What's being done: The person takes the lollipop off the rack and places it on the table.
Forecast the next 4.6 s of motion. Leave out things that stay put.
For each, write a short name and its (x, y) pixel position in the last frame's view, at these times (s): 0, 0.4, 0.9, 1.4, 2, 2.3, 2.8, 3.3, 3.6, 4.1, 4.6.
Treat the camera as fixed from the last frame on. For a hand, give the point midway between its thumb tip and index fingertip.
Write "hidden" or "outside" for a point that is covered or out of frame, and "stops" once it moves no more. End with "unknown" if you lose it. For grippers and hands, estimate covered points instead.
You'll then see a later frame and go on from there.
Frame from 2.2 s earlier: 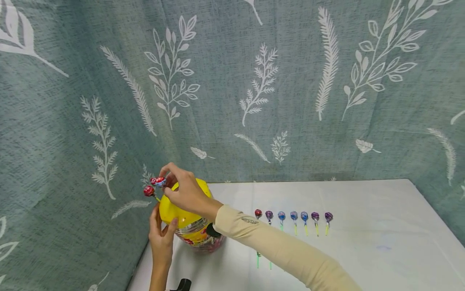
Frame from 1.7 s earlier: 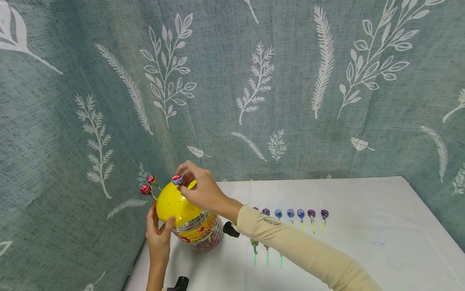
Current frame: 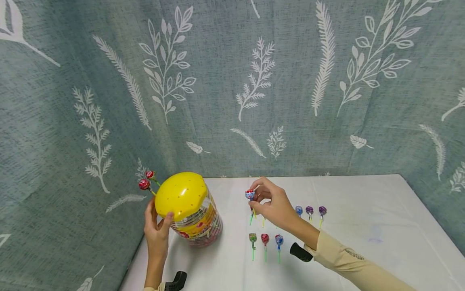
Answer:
blue lollipop with yellow stick: (250, 195) (266, 203) (279, 212) (288, 227) (294, 241) stops
right hand: (244, 196) (259, 204) (271, 213) (280, 226) (286, 242) (286, 244) (286, 243) (285, 231) (273, 221) (248, 206) (229, 197)

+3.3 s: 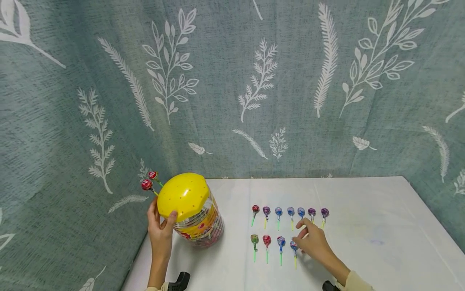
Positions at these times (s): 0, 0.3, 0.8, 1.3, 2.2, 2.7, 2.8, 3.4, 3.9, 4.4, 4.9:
red lollipop with yellow stick: (147, 185) (147, 185) (147, 185) (147, 185) (147, 185) (147, 185) (147, 185) (147, 185) (148, 185) (149, 177) (159, 170)
right hand: (287, 232) (275, 222) (250, 208) (231, 198) (191, 182) (168, 180) (163, 181) (145, 182) (142, 186) (143, 178) (153, 171)

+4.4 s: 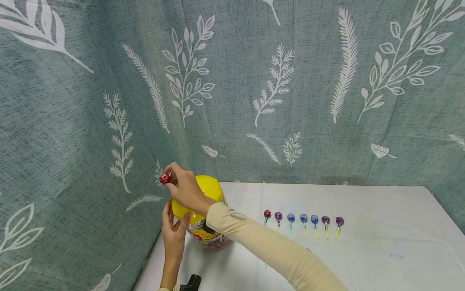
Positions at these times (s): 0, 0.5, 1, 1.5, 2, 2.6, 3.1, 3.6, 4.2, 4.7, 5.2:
red lollipop with yellow stick: (165, 178) (175, 171) (195, 169) (215, 175) (234, 185) (262, 193) (278, 203) (296, 213) (311, 227) (322, 237) (323, 246)
right hand: (159, 179) (169, 172) (188, 170) (209, 177) (228, 187) (255, 195) (270, 204) (287, 214) (301, 227) (311, 235) (314, 245)

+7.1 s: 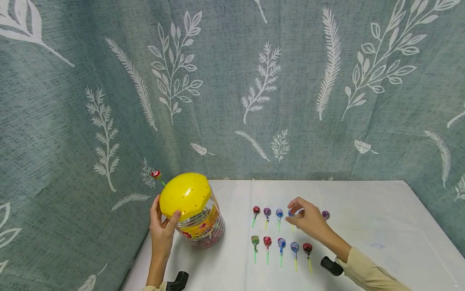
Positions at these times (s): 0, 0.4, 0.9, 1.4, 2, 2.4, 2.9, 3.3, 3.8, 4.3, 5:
red and green lollipop with green stick: (155, 175) (155, 175) (155, 175) (155, 175) (155, 175) (155, 175) (155, 175) (157, 174) (158, 170) (165, 163) (191, 165)
right hand: (280, 212) (262, 203) (241, 191) (218, 180) (192, 175) (176, 172) (156, 173) (148, 175) (148, 171) (156, 165) (182, 168)

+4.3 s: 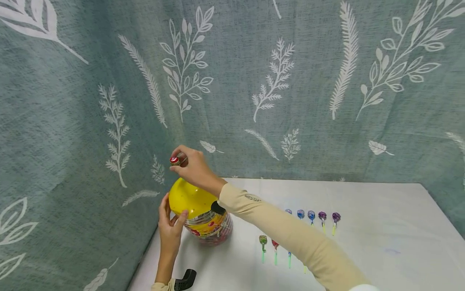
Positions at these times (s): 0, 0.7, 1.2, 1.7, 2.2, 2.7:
red and green lollipop with green stick: (175, 161) (201, 164) (228, 179) (257, 192) (271, 198) (300, 209)
right hand: (166, 163) (193, 166) (219, 182) (247, 193) (261, 199) (288, 211)

